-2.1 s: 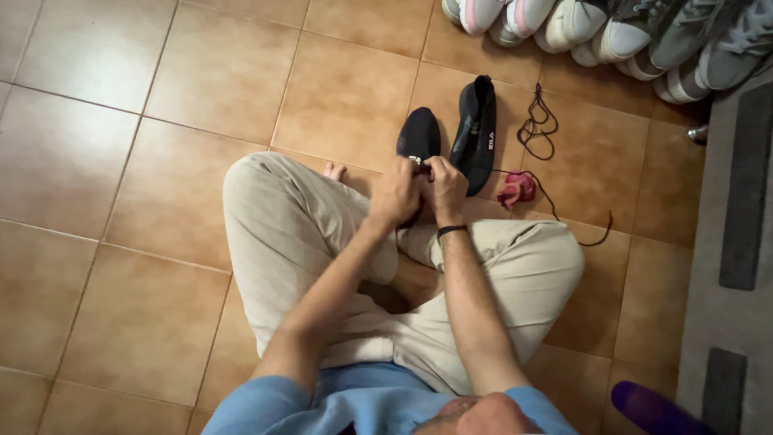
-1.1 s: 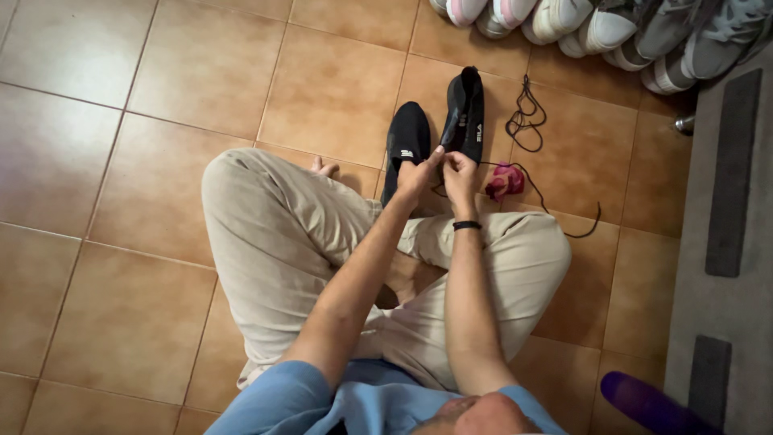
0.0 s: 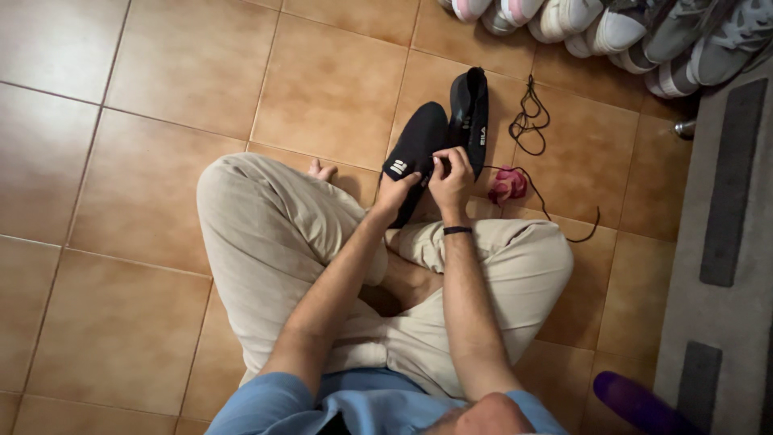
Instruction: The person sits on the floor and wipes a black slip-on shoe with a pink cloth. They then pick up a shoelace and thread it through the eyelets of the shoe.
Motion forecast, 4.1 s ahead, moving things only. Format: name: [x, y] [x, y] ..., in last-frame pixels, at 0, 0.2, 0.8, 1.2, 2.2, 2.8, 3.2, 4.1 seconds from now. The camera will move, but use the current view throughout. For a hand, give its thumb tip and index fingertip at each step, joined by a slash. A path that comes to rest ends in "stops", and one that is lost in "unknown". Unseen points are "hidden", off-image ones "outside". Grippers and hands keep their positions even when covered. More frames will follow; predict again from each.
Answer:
black slip-on shoe: [412, 155] [413, 155] [413, 161] [411, 164] [407, 171] [398, 163] [398, 168] [396, 162]
black shoelace: [524, 174] [520, 172] [518, 175] [520, 181] [522, 191] [528, 188] [518, 186] [512, 176]
left hand: [418, 175]/[408, 162] [421, 175]/[415, 167] [424, 185]/[421, 177] [423, 186]/[414, 175] [423, 188]/[422, 184] [413, 168]/[409, 169] [405, 165]/[410, 168] [397, 187]/[402, 169]
right hand: [437, 158]/[439, 155] [435, 161]/[435, 158] [432, 164]/[433, 161] [432, 166]/[433, 161] [429, 169]/[427, 161] [420, 166]/[417, 151] [421, 182]/[403, 153] [425, 172]/[405, 151]

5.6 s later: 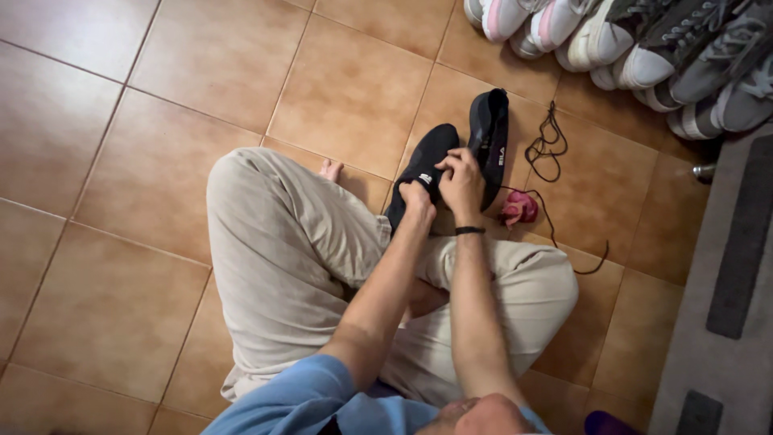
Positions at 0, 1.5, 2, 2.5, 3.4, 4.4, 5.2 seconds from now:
black slip-on shoe: [424, 170] [416, 201] [416, 205] [418, 203] [420, 204] [424, 205] [429, 208]
black shoelace: [535, 193] [566, 198] [567, 203] [570, 202] [565, 200] [562, 201] [551, 194]
left hand: [421, 168]/[416, 169] [414, 192]/[411, 188] [414, 198]/[413, 190] [414, 197]/[415, 190] [415, 192]/[417, 186] [423, 192]/[425, 187] [434, 198]/[438, 195]
right hand: [449, 169]/[441, 166] [446, 189]/[442, 183] [445, 193]/[442, 186] [448, 194]/[446, 189] stops

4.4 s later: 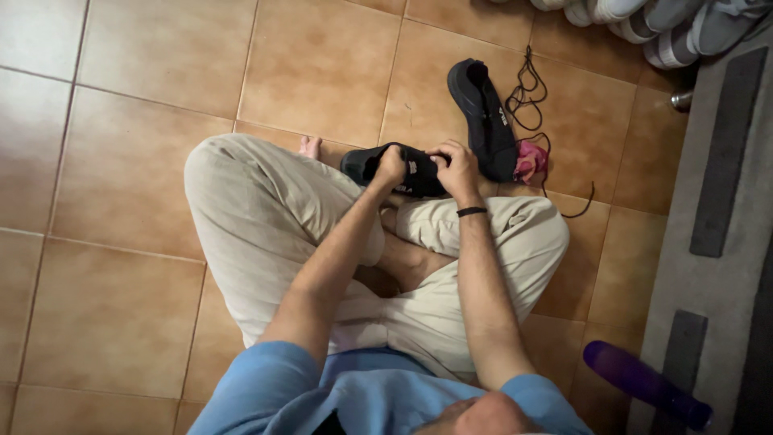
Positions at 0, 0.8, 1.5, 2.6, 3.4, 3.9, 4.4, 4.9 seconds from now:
black slip-on shoe: [406, 172] [411, 173] [412, 172] [411, 171] [409, 157] stops
black shoelace: [547, 152] [536, 146] [532, 140] [529, 143] [541, 144] [541, 141] stops
left hand: [403, 156]/[404, 151] [415, 162]/[418, 157] [417, 160]/[414, 158] [426, 164]/[424, 163] [421, 155]/[419, 157] [421, 159]/[425, 160] [418, 155]/[419, 154] [419, 158]/[416, 158]
right hand: [434, 156]/[431, 151] [433, 155]/[427, 149] [429, 152]/[426, 147] [434, 153]/[432, 149] [445, 141]/[451, 132] [443, 142]/[449, 132] [442, 149]/[443, 145] [438, 151]/[439, 147]

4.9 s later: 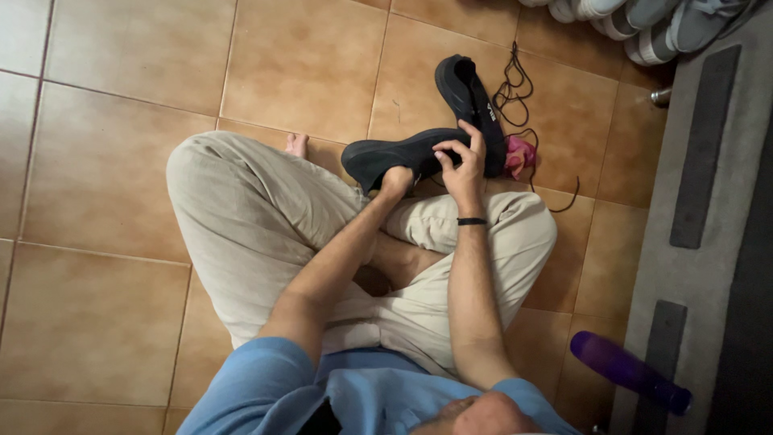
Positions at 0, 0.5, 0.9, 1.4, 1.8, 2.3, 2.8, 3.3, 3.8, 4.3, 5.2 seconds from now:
black slip-on shoe: [405, 156] [404, 156] [403, 153] [404, 154] [403, 152] [402, 146] [401, 144] [398, 145] [406, 158] [436, 167] [457, 172]
black shoelace: [535, 146] [535, 148] [534, 146] [537, 146] [534, 145] [532, 142] [529, 141] [528, 139] [537, 147] [552, 152] [448, 147]
left hand: [416, 158]/[413, 158] [415, 153]/[411, 151] [418, 143]/[419, 142] [419, 144]/[426, 144] [420, 145]/[424, 144] [416, 155]/[419, 149] [418, 151]/[417, 149] [418, 152]/[417, 151] [416, 164]/[418, 166] [405, 148]/[415, 147] [408, 98]/[415, 101]
right hand: [437, 153]/[439, 149] [441, 151]/[439, 148] [440, 150]/[439, 147] [441, 150]/[441, 147] [439, 149]/[437, 146] [440, 148]/[438, 140] [436, 147]/[434, 139] [436, 142]/[438, 141] [482, 123]/[479, 123] [478, 119]/[474, 119] [452, 149]/[460, 143]

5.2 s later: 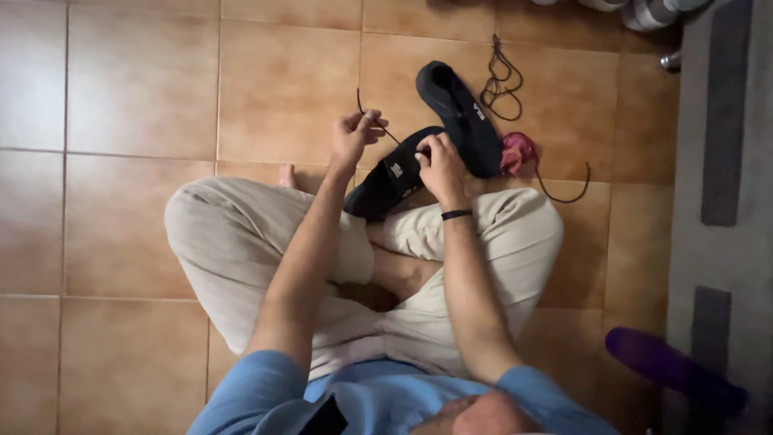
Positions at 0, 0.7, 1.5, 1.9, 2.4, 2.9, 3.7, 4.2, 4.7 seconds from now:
black slip-on shoe: [396, 173] [313, 197] stops
black shoelace: [417, 152] [392, 139] [370, 137] [349, 153] [322, 166] [316, 169] [313, 146] [312, 104] [310, 104]
left hand: [369, 114]/[378, 115] [304, 91]/[313, 83] [275, 97]/[280, 89] [281, 98]/[283, 88] [279, 94]/[282, 84] [293, 105]/[295, 92] [308, 100]/[308, 85] [311, 108]/[307, 92] [306, 112]/[301, 94]
right hand: [419, 153]/[424, 146] [410, 155]/[413, 154] [463, 141]/[467, 138] [431, 137]/[435, 130] [363, 141]/[363, 132] [372, 128]/[372, 119] [342, 124]/[335, 116] [326, 98]/[323, 94] [317, 94]/[329, 74]

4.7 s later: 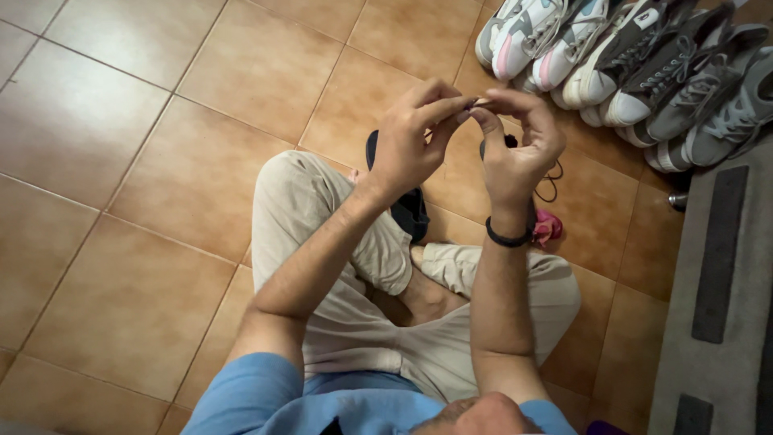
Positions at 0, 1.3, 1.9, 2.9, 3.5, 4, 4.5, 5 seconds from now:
black slip-on shoe: [408, 197] [406, 200] [441, 192] [445, 187] [445, 187] [435, 181] [426, 187] [418, 188]
black shoelace: [469, 109] [419, 135] [421, 124] [430, 154] [429, 159] [430, 148] [442, 154] [433, 155]
left hand: [466, 112]/[471, 98] [427, 106]/[435, 102] [401, 91]/[409, 91] [338, 72]/[338, 63] [439, 206]/[437, 193] [395, 203]/[399, 198] [407, 196]/[407, 177] [410, 185]/[394, 168]
right hand: [474, 105]/[493, 93] [416, 208]/[430, 184] [449, 220]/[460, 207] [610, 201]/[605, 191] [610, 212]/[599, 206] [615, 220]/[606, 216] [585, 207]/[579, 206] [549, 194]/[544, 191]

